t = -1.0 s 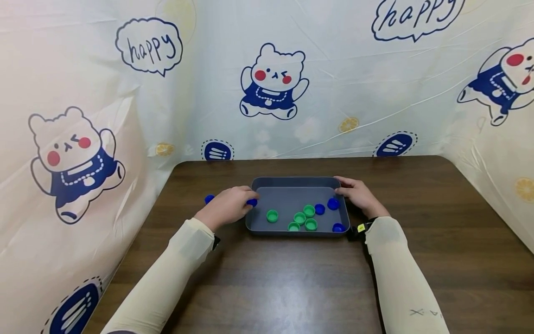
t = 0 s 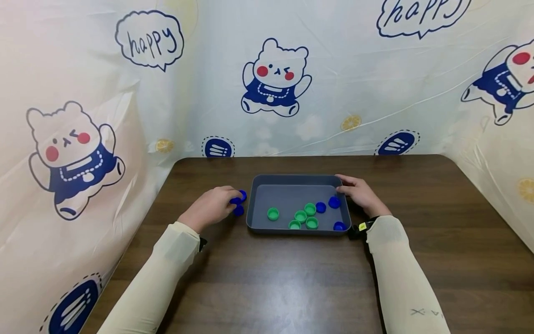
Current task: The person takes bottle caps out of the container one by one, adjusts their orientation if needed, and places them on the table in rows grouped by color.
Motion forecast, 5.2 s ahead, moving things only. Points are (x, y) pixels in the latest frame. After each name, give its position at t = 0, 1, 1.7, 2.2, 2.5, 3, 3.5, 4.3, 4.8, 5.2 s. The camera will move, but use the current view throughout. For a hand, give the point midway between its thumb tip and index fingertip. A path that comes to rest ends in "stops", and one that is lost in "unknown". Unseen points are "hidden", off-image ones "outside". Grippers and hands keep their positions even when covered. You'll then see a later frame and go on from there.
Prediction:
blue bottle cap: (236, 200) (224, 205) (221, 208) stops
left hand: (231, 204) (220, 207) (217, 211) (217, 211) (217, 212) (216, 212) (219, 206) (252, 196) (267, 197) (281, 199)

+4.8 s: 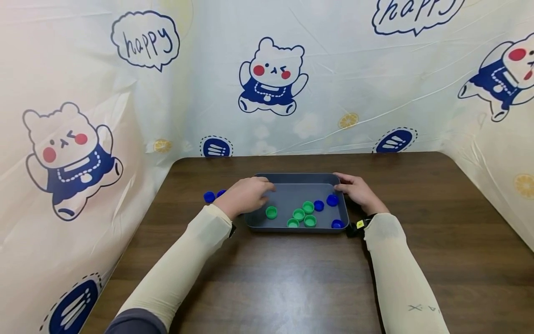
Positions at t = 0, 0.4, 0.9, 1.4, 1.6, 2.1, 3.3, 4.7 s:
blue bottle cap: (319, 206) (319, 206) (319, 206) (319, 206) (319, 206) (319, 206) (321, 203) (315, 193)
left hand: (264, 195) (279, 198) (292, 200) (302, 199) (306, 200) (316, 198) (319, 206) (311, 195)

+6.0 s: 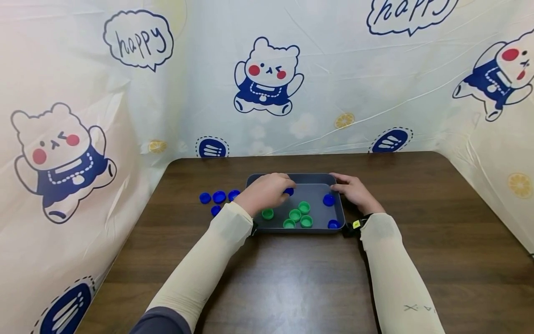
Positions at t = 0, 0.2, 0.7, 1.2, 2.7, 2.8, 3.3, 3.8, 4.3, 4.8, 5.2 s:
blue bottle cap: (290, 191) (285, 190) (273, 193) (260, 194) (220, 196) (218, 195) (212, 199) (206, 201) (202, 205) stops
left hand: (285, 194) (281, 193) (269, 195) (256, 196) (217, 196) (215, 197) (208, 201) (201, 202) (197, 206) unknown

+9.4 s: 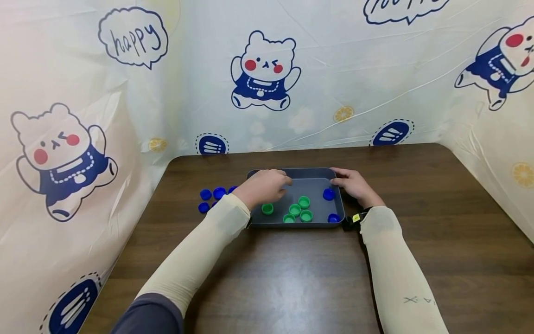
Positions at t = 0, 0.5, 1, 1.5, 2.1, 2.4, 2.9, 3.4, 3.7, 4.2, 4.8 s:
left hand: (281, 190) (292, 193) (300, 192) (309, 190) (320, 190) (323, 192) (325, 195) (326, 196) (326, 197) (324, 197) (320, 192)

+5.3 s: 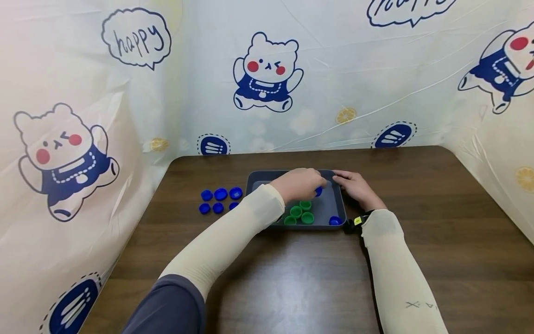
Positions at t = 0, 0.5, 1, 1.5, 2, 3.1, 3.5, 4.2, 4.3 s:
blue bottle cap: (319, 191) (309, 190) (298, 192) (283, 193) (269, 196) (248, 204) (242, 206) (233, 212) (233, 214)
left hand: (315, 193) (305, 192) (293, 194) (278, 196) (263, 199) (243, 206) (236, 209) (229, 215) (228, 217)

